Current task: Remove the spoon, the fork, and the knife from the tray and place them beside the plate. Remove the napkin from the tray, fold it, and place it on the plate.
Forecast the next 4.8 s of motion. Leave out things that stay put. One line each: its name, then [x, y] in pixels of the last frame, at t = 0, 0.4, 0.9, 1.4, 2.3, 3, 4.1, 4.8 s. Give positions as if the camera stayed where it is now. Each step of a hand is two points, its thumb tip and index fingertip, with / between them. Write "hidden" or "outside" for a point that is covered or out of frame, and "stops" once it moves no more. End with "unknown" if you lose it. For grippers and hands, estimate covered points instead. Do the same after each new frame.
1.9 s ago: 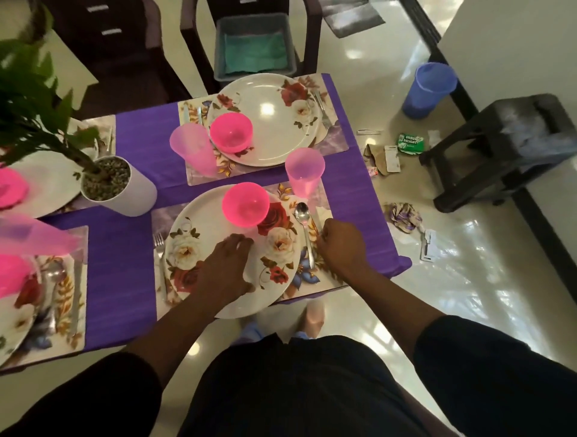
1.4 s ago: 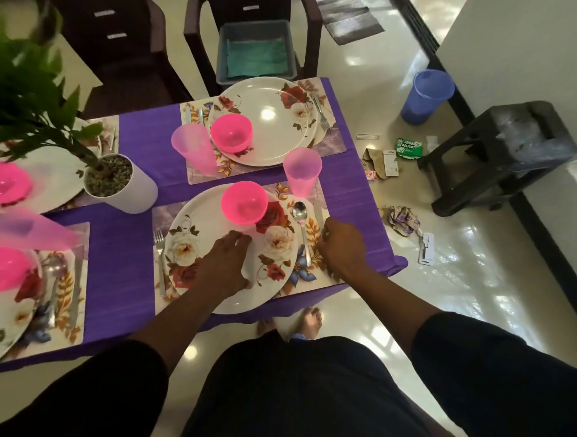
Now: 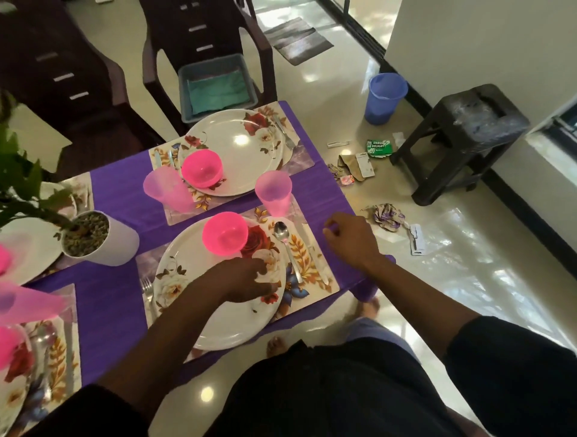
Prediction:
green cloth napkin: [219, 92] [219, 92] [219, 92] [219, 92] [219, 92] [212, 89] outside outside
left hand: [274, 286]/[265, 267] [373, 202]/[371, 199] [396, 136]/[396, 135] [323, 77]/[322, 81] [231, 67]/[232, 68] [232, 96]/[233, 95] [151, 21]/[180, 33] outside
right hand: [327, 228]/[328, 226] [399, 185]/[397, 188] [418, 118]/[415, 121] [341, 68]/[339, 73] [235, 78]/[233, 83] [228, 99]/[228, 103] outside [160, 7]/[156, 14]

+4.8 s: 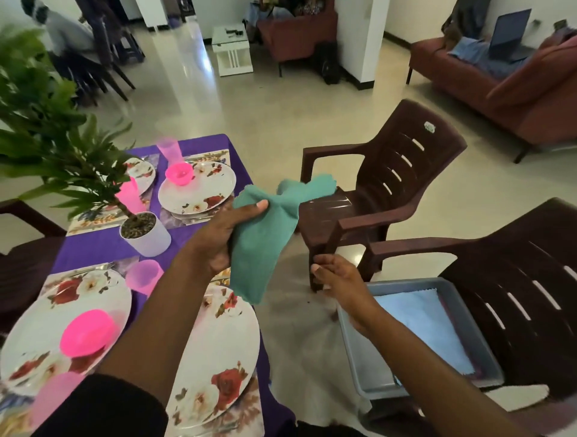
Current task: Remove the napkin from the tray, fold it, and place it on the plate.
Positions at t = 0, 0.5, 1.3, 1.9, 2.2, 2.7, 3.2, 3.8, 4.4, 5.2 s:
green cloth napkin: [269, 230] [232, 270] [182, 267] [206, 311] [209, 283] [211, 297] [211, 279] [208, 266] [210, 258] [219, 256]
left hand: [266, 205]/[274, 201] [188, 216]/[207, 213] [143, 236]/[160, 229] [132, 278]/[149, 276] [138, 295]/[147, 280] [130, 303]/[136, 293] [115, 287]/[122, 283] [98, 271]/[118, 253] [113, 258]/[116, 249] [136, 263]/[139, 248]
right hand: [313, 267]/[311, 263] [275, 268]/[255, 269] [258, 260]/[214, 283] [242, 289]/[239, 273] [257, 275]/[246, 259] [280, 271]/[264, 271] [283, 251]/[274, 255] [282, 234]/[272, 233] [286, 218]/[276, 219] [279, 230]/[279, 224]

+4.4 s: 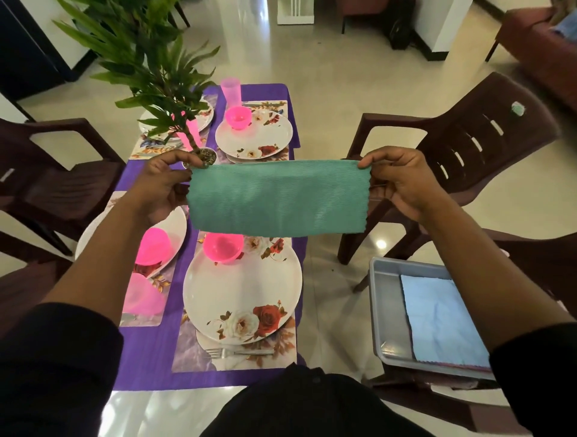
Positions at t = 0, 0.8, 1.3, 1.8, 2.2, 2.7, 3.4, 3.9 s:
green cloth napkin: [279, 197] [285, 198] [297, 238] [303, 240] [307, 233] [301, 208] [276, 206] [285, 203]
left hand: [195, 177]/[202, 169] [215, 186]/[218, 174] [272, 207]/[285, 197] [288, 206]/[293, 197] [288, 209]/[285, 202] [261, 189]/[258, 186] [250, 196]/[258, 183] [267, 220]/[263, 191]
right hand: [369, 169]/[361, 167] [358, 180]/[357, 174] [301, 202]/[298, 199] [290, 211]/[293, 203] [309, 207]/[307, 201] [328, 181]/[323, 175] [301, 201]/[297, 181] [306, 205]/[296, 181]

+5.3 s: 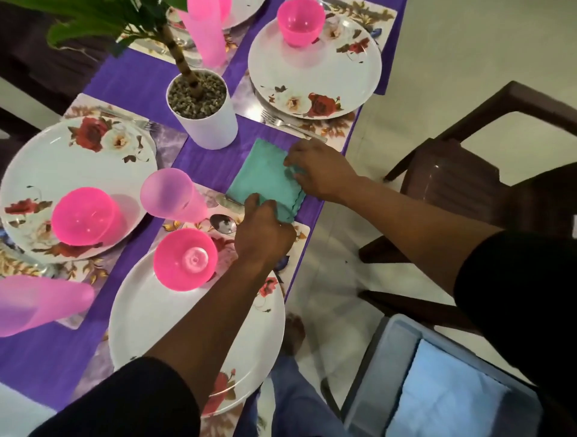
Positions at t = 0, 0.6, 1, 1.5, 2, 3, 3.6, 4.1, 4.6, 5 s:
green cloth napkin: [267, 178] [280, 184] stops
light blue cloth napkin: [455, 396] [455, 396] [455, 396] [455, 396] [454, 404] outside [403, 323] [316, 267] [263, 228] [248, 188]
left hand: [287, 225]/[277, 207] [325, 322]/[336, 319] [363, 418]/[368, 421] [384, 414]/[395, 425] [396, 421]/[405, 423] outside [326, 405]/[335, 341] [225, 280]/[224, 220] [200, 232]/[210, 179] [162, 165]/[165, 153]
right hand: [298, 174]/[289, 165] [417, 352]/[409, 333] outside outside outside/[404, 435] outside outside [454, 247]/[442, 263] [352, 213]/[340, 176] [348, 136]/[352, 115]

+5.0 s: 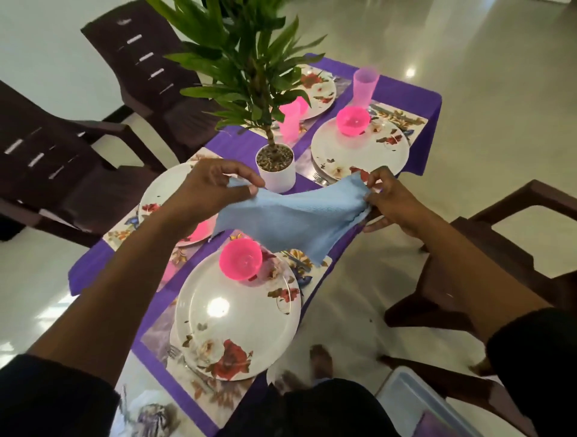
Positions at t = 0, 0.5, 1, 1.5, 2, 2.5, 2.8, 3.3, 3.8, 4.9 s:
light blue cloth napkin: [293, 216] [283, 202] [262, 210] [302, 187] [319, 166] [344, 167] [357, 156] [392, 123] [403, 105] [385, 102]
left hand: [257, 188]/[260, 184] [259, 167]/[265, 150] [233, 167]/[236, 150] [270, 170]/[268, 155] [277, 157]/[277, 143] [291, 151]/[294, 144] [309, 154]/[312, 142] [343, 122]/[345, 115] [363, 111]/[367, 102] [383, 76]/[375, 69]
right hand: [362, 195]/[366, 183] [337, 217]/[342, 177] [339, 227]/[336, 220] [361, 188]/[359, 175] [382, 158]/[379, 149] [417, 144]/[411, 139] [418, 138]/[417, 128] [437, 101]/[435, 101] [417, 79]/[419, 76] [381, 76]/[379, 73]

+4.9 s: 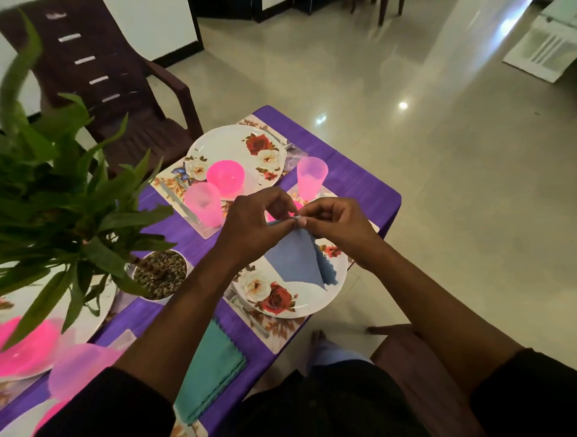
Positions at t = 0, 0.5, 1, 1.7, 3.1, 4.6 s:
light blue cloth napkin: [300, 254] [341, 200] [366, 160] [402, 167] [380, 167] [399, 202]
left hand: [301, 221]/[292, 208] [289, 220]/[282, 213] [313, 162]/[298, 144] [381, 193]/[368, 164] [351, 186]/[346, 172] [329, 375]/[322, 366]
right hand: [300, 218]/[299, 212] [330, 185]/[329, 180] [361, 129]/[361, 126] [407, 171]/[388, 152] [382, 179]/[382, 180] [323, 337]/[316, 334]

